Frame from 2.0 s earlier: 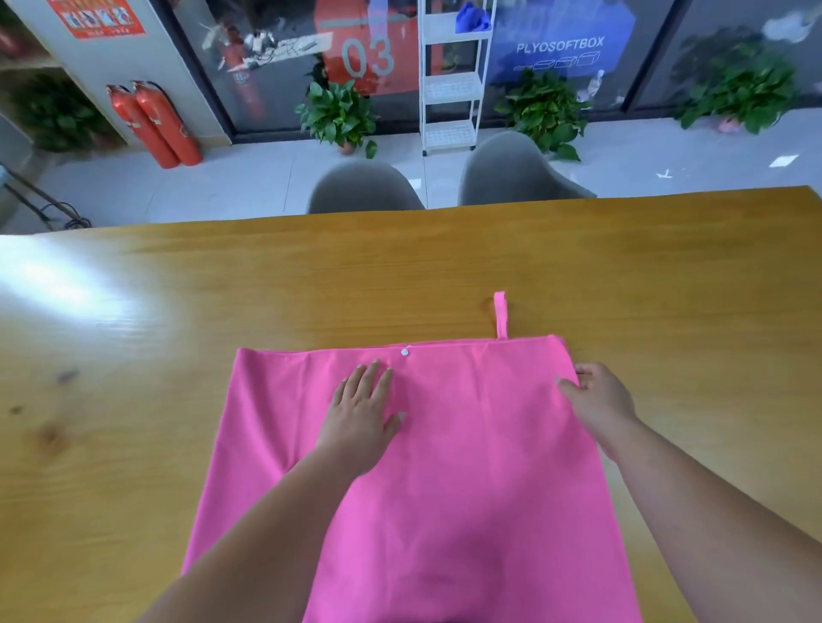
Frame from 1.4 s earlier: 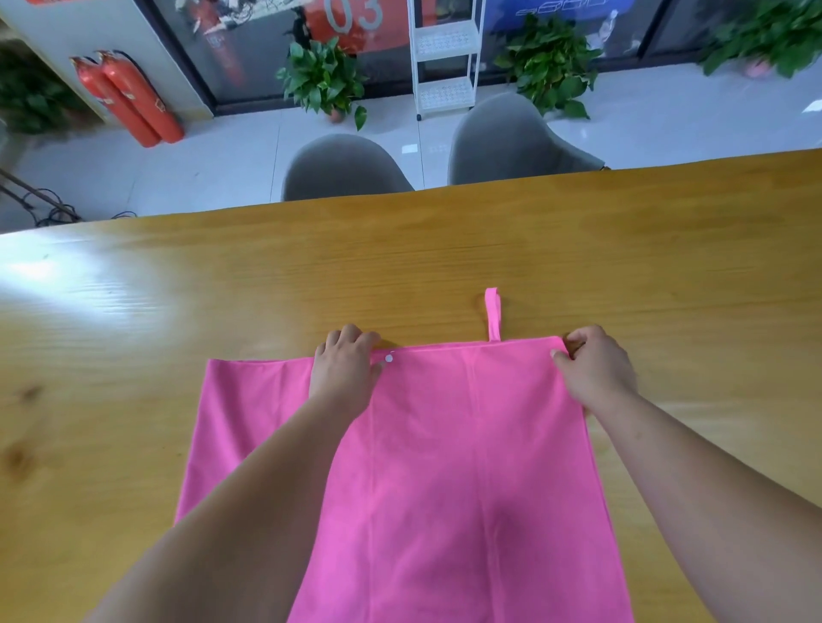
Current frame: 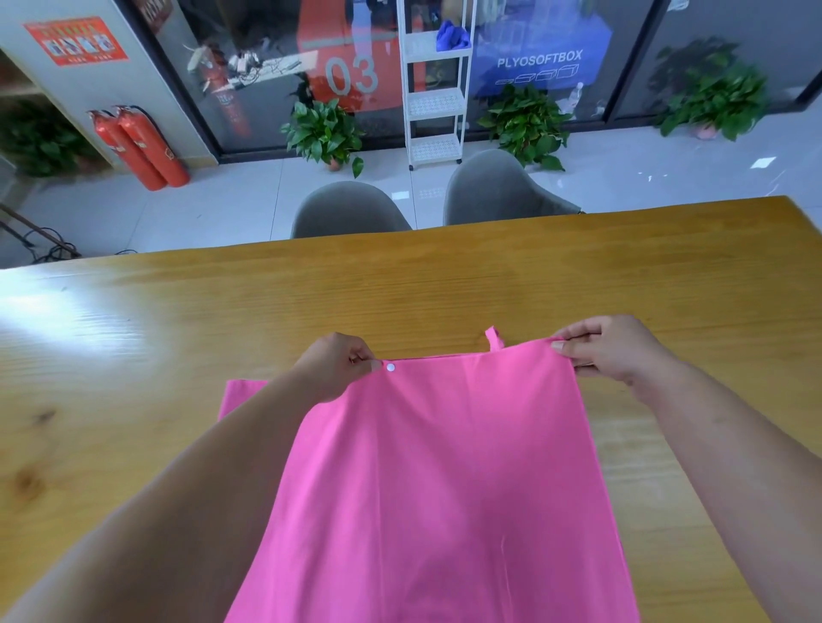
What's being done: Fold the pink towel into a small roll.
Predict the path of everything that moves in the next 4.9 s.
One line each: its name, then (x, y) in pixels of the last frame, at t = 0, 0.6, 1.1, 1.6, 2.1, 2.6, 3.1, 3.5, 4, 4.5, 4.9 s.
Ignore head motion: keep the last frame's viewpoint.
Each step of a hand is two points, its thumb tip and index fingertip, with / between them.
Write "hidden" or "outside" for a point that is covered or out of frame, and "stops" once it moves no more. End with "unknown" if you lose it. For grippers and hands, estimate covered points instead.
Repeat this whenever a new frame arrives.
pink towel: (417, 520) (417, 514) (398, 507) (408, 517) (404, 507) (398, 492) (376, 481) (360, 481) (373, 483) (386, 478) (378, 472)
left hand: (376, 366)/(371, 370) (377, 358)/(367, 366) (430, 437)/(422, 399) (436, 433)/(421, 390) (335, 416)/(326, 380) (247, 387)/(254, 370) (228, 366)/(216, 365) (205, 359)/(208, 350) (211, 357)/(214, 348) (288, 409)/(273, 370) (317, 400)/(300, 364)
right hand: (553, 354)/(554, 344) (573, 341)/(575, 329) (500, 414)/(507, 381) (498, 422)/(505, 380) (373, 405)/(389, 360) (358, 391)/(377, 354) (355, 391)/(374, 353) (353, 387)/(373, 351) (352, 387)/(374, 350) (359, 378)/(383, 342) (351, 389)/(375, 351)

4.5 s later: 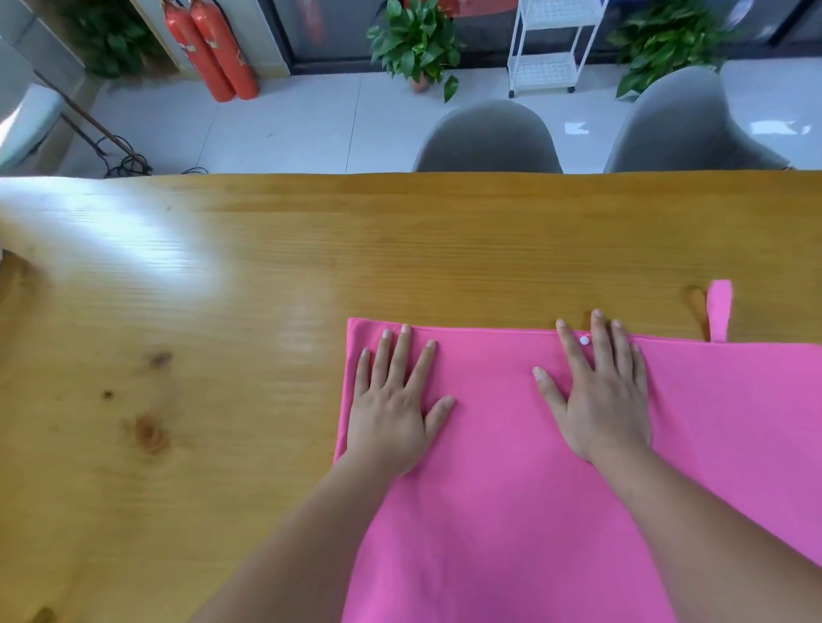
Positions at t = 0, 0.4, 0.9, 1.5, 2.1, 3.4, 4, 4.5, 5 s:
pink towel: (591, 507) (572, 494) (578, 455) (593, 424) (597, 404) (607, 403) (611, 421) (649, 478) (663, 495)
left hand: (448, 394)/(425, 341) (484, 388)/(459, 338) (468, 322)/(434, 276) (493, 326)/(465, 281) (470, 359)/(445, 312) (450, 444)/(426, 390) (458, 563)/(441, 491) outside/(483, 599) outside/(389, 576)
right hand: (542, 368)/(569, 324) (532, 381)/(560, 334) (670, 321)/(705, 289) (708, 332)/(739, 300) (710, 374)/(739, 338) (740, 485)/(772, 450) outside/(790, 568) outside outside/(672, 612)

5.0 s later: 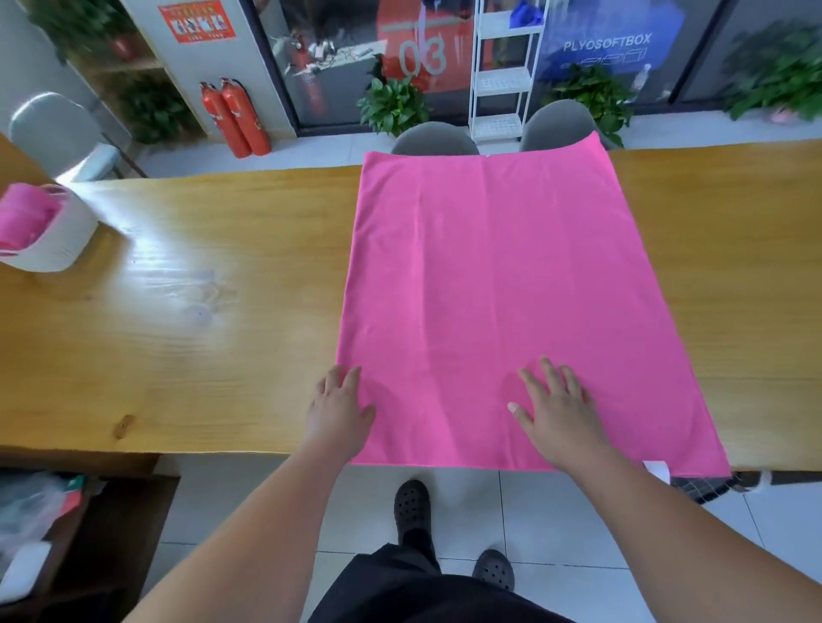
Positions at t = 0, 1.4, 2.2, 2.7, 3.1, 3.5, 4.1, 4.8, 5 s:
pink towel: (503, 283) (496, 283) (496, 292) (492, 287) (495, 287) (489, 284) (480, 291) (470, 290) (468, 295)
left hand: (370, 406)/(354, 367) (330, 410)/(309, 402) (346, 287)/(340, 293) (339, 286)/(332, 287) (382, 275)/(366, 246) (386, 279)/(366, 253) (374, 345)/(362, 310) (419, 405)/(403, 359) (422, 420)/(409, 371)
right hand: (512, 400)/(525, 366) (478, 391)/(495, 367) (440, 309)/(461, 283) (443, 311)/(464, 291) (442, 287)/(461, 263) (451, 295)/(471, 269) (462, 346)/(477, 319) (509, 410)/(532, 377) (545, 432)/(568, 389)

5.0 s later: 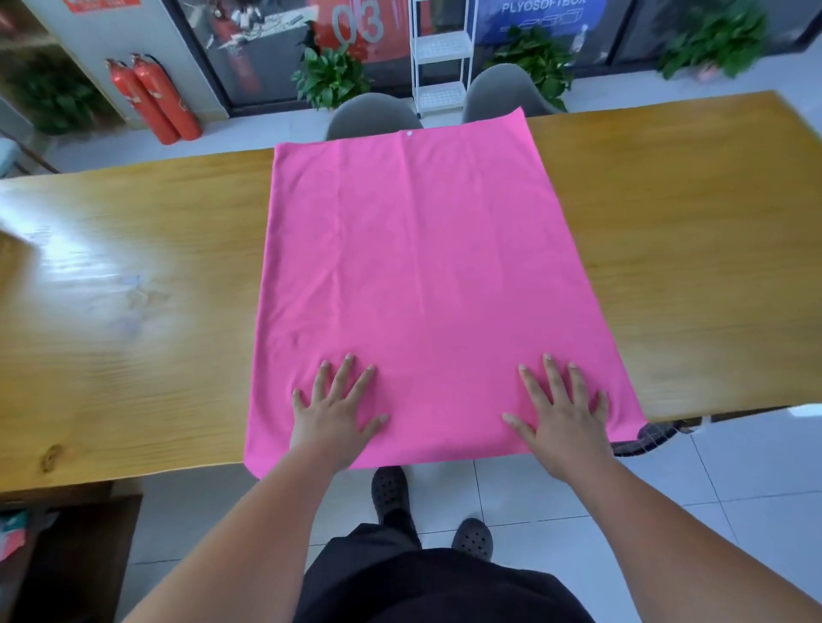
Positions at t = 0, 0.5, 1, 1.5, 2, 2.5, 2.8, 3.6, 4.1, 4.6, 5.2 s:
pink towel: (424, 276) (428, 280) (428, 280) (429, 263) (431, 277) (431, 275) (431, 275) (431, 275) (436, 268) (423, 270) (407, 279)
left hand: (385, 411)/(368, 363) (386, 392)/(364, 344) (345, 269)/(328, 240) (336, 251)/(318, 227) (324, 342)/(309, 308) (269, 380)/(262, 339) (252, 355)/(253, 313) (241, 298)/(254, 264) (267, 254)/(274, 230) (247, 246)/(257, 231) (224, 211)/(236, 200)
right hand: (509, 409)/(528, 363) (505, 390)/(519, 348) (442, 264)/(462, 232) (439, 245)/(460, 218) (384, 352)/(404, 317) (346, 412)/(374, 366) (308, 391)/(329, 344) (243, 364)/(251, 333) (252, 354)/(266, 321) (224, 352)/(250, 321) (145, 326)/(227, 301)

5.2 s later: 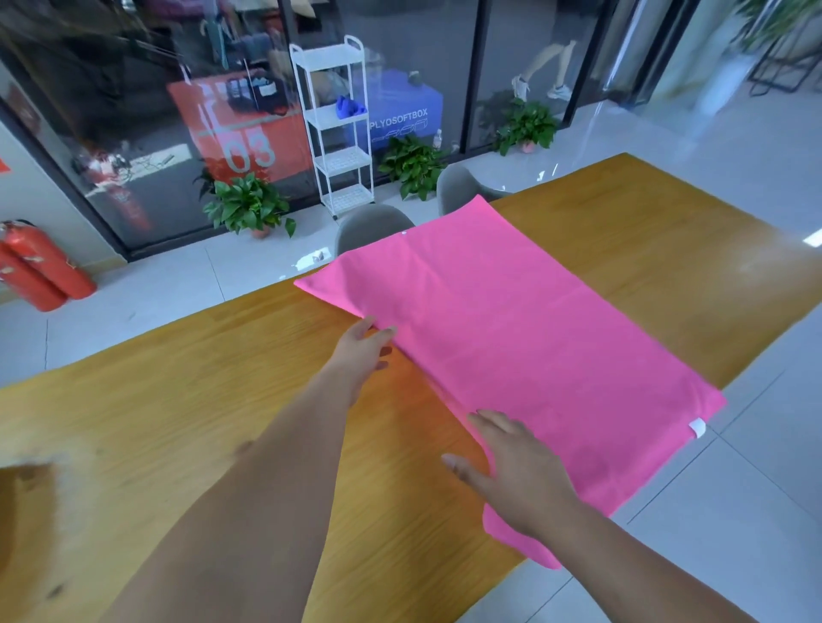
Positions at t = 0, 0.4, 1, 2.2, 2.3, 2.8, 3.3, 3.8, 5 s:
pink towel: (507, 340) (523, 336) (530, 335) (519, 329) (517, 329) (520, 324) (526, 318) (537, 316) (535, 320)
left hand: (394, 328)/(373, 318) (448, 284)/(417, 280) (536, 215)/(520, 234) (659, 384)/(642, 359) (659, 389)/(646, 365) (724, 385)/(701, 369) (691, 441)/(659, 410) (648, 490)/(625, 440) (642, 480)/(632, 478)
right hand: (448, 452)/(468, 403) (519, 390)/(531, 356) (648, 315)/(615, 308) (697, 353)/(676, 347) (699, 356)/(678, 350) (734, 349)/(719, 332) (725, 391)/(713, 367) (733, 376)/(732, 370) (740, 396)/(740, 387)

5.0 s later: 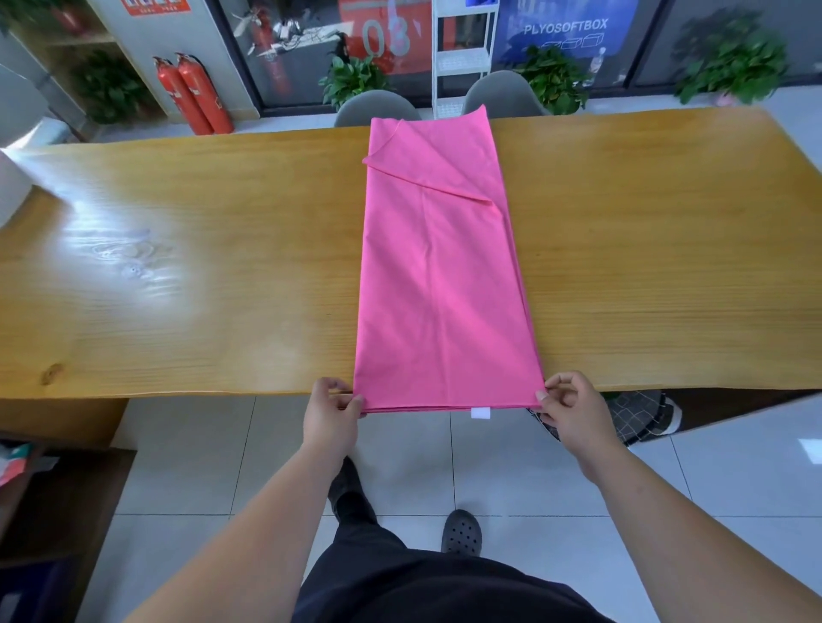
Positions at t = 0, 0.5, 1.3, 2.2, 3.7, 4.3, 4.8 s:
pink towel: (439, 251) (440, 251) (437, 255) (445, 300) (433, 296) (432, 289) (439, 276)
left hand: (359, 398)/(348, 390) (364, 401)/(375, 377) (350, 385)/(363, 371) (395, 405)/(404, 355) (388, 293)/(381, 260) (391, 279)/(384, 254) (414, 242)/(408, 220)
right hand: (540, 398)/(544, 388) (536, 398)/(524, 372) (553, 387)/(536, 365) (506, 398)/(502, 353) (422, 289)/(422, 264) (424, 249)/(431, 234) (483, 205)/(485, 191)

